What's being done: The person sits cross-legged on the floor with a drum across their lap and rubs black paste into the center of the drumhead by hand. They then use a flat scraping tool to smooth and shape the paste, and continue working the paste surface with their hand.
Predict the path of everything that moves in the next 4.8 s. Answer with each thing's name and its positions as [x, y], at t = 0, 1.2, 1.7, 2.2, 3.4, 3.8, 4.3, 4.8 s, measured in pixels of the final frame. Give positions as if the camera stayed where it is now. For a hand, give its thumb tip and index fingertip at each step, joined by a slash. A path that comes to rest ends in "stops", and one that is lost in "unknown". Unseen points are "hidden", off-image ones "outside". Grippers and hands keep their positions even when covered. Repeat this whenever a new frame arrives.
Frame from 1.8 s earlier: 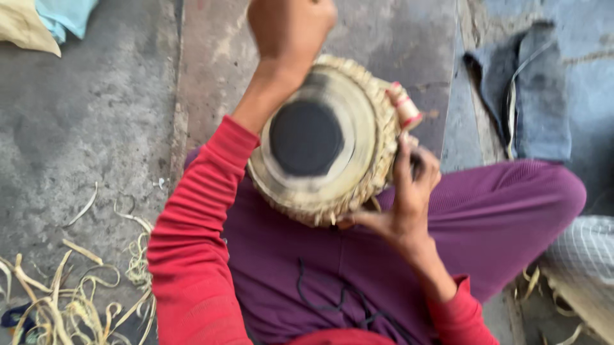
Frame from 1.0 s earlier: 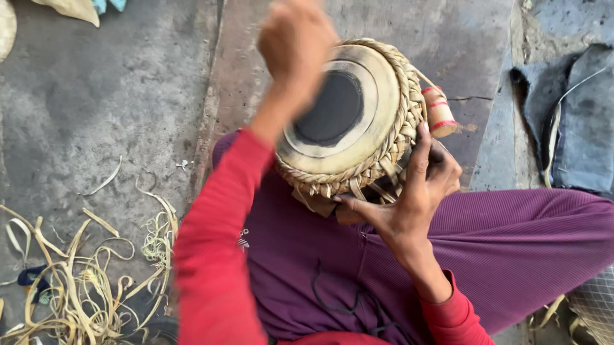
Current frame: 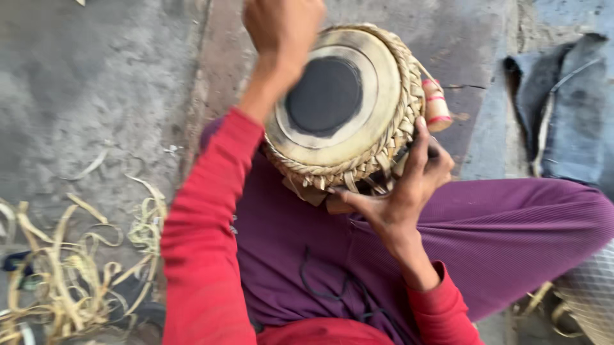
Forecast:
tabla drum: [338, 105] [350, 107] [344, 106] [344, 98] [359, 95] [354, 97] stops
right hand: [330, 189]/[424, 126] [339, 191]/[436, 139] [334, 189]/[431, 136] [337, 180]/[430, 129] [348, 174]/[440, 126] [347, 179]/[437, 129] [347, 180]/[444, 132] [350, 180]/[443, 127]

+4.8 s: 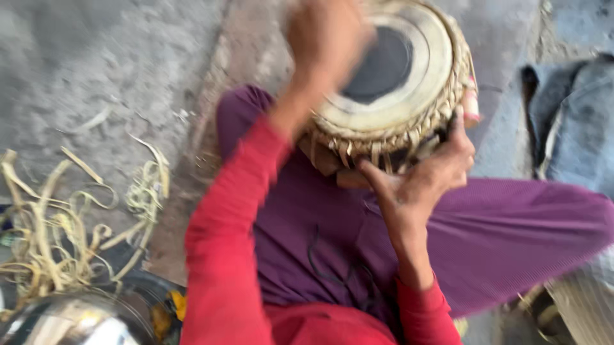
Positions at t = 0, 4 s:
left hand: [367, 12]/outside [460, 31]/[466, 25]
right hand: [360, 167]/[464, 119] [359, 177]/[447, 137]

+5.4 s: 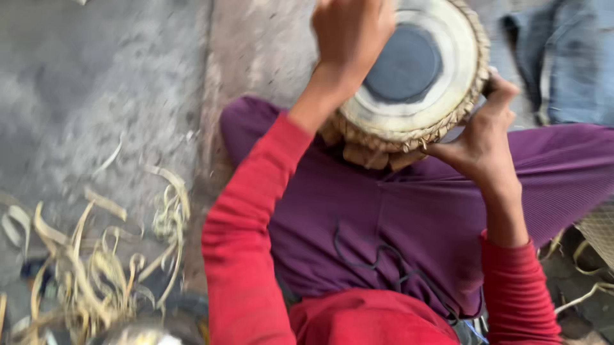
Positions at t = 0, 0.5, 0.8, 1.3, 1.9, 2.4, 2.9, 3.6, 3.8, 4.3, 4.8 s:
tabla drum: [403, 72] [407, 75] [415, 81] [425, 93] [420, 90] [433, 91] [468, 75] [471, 70] [468, 75] [464, 73] [478, 68]
black polishing stone: hidden [450, 41] [489, 60] [465, 84] [438, 112] [433, 85] [441, 92] [450, 100] [448, 93] [442, 75] [449, 76]
right hand: [413, 140]/[486, 68] [460, 69]/[496, 30] [463, 42]/[496, 15] unknown

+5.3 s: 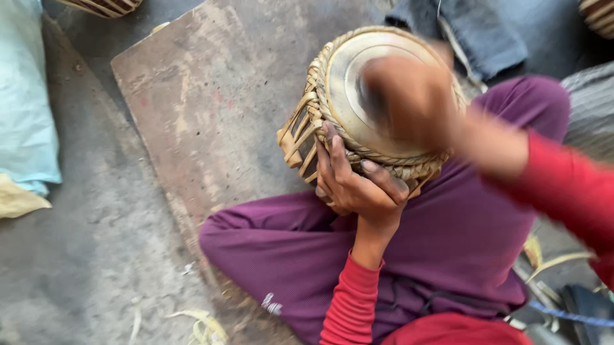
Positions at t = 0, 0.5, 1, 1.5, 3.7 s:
tabla drum: [379, 103] [383, 101] [377, 119] [380, 106] [359, 137]
black polishing stone: [374, 103] [384, 119] [393, 135] [402, 151] [448, 35]
left hand: [374, 159]/[334, 140] [369, 164]/[342, 143] [370, 180]/[346, 150] [377, 183]/[342, 157] [355, 211]/[313, 192]
right hand: [367, 110]/[366, 89] [381, 86]/[384, 63] [385, 77]/[392, 51] [382, 124]/[387, 96] outside

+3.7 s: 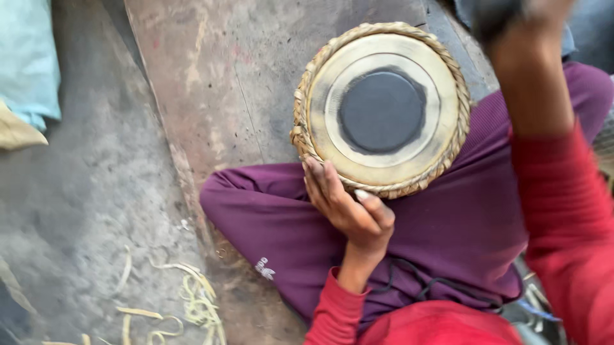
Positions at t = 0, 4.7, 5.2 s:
tabla drum: [382, 111] [373, 95] [373, 89]
black polishing stone: [494, 14] [468, 59] [470, 61]
right hand: outside [486, 41]/[472, 34] [482, 45]/[469, 38]

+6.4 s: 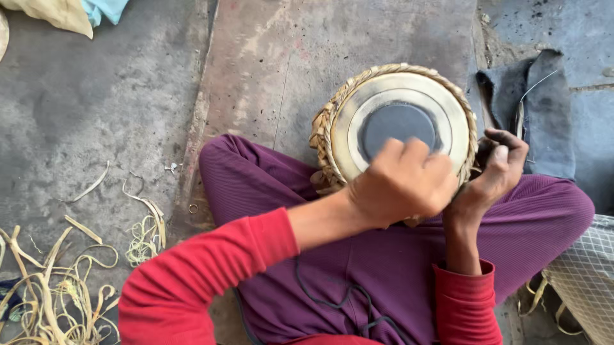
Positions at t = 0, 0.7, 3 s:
left hand: [439, 148]/[439, 147] [426, 111]/[426, 109] unknown
right hand: [505, 146]/[492, 136] [498, 154]/[486, 141] [492, 157]/[485, 144]

